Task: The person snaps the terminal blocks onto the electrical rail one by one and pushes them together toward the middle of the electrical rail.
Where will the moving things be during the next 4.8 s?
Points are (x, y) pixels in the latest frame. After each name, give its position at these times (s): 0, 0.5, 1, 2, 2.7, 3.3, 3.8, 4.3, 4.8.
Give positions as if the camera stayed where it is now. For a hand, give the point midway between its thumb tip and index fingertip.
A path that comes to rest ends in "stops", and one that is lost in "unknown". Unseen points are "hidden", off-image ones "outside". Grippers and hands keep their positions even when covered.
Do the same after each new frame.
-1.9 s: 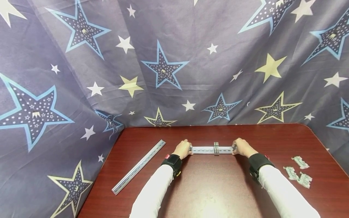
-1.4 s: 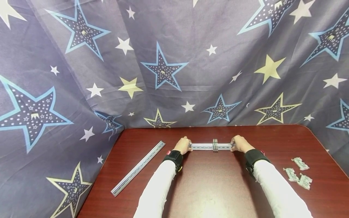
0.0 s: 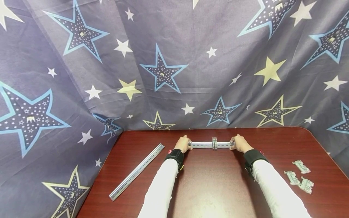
slotted metal rail: (139, 171) (139, 171) (139, 171) (139, 171) (139, 171) (139, 171) (138, 170) (138, 170) (144, 163)
left hand: (185, 147) (185, 145) (182, 147) (156, 154) (142, 163) (138, 167) (137, 167) (136, 167) (141, 162)
right hand: (223, 145) (222, 145) (222, 146) (234, 160) (243, 167) (245, 171) (244, 172) stops

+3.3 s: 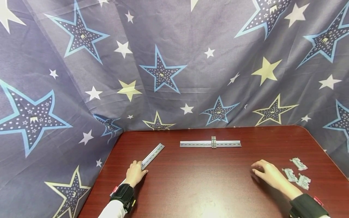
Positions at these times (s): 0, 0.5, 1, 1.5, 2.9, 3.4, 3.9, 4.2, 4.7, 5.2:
slotted metal rail: (139, 169) (139, 169) (139, 169) (144, 163) (185, 158) (194, 161) (200, 167) (201, 169) stops
left hand: (138, 166) (137, 167) (137, 167) (142, 161) (179, 157) (188, 162) (193, 168) (194, 170) stops
right hand: (244, 168) (243, 169) (243, 170) (242, 170) (242, 171) (242, 171) (242, 171) (241, 172) (240, 173) (239, 174)

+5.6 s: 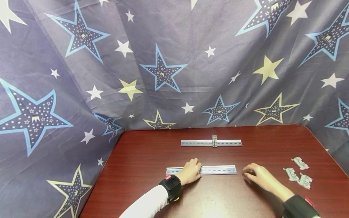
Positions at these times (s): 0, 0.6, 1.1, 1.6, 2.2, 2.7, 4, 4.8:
slotted metal rail: (202, 170) (202, 170) (202, 170) (202, 170) (202, 171) (205, 170) (214, 166) (215, 165)
left hand: (194, 171) (185, 169) (175, 169) (172, 171) (172, 172) (174, 170) (181, 167) (182, 166)
right hand: (236, 172) (229, 169) (224, 169) (220, 169) (217, 169) (219, 169) (227, 166) (228, 166)

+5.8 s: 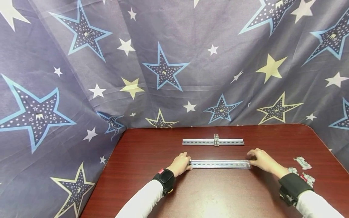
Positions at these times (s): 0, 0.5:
right hand: (241, 158) (267, 153)

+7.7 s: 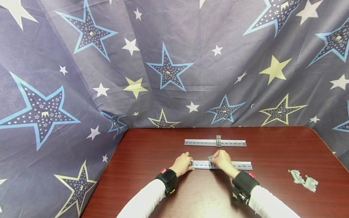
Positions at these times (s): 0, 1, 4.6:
gray terminal block: (212, 162) hidden (202, 163)

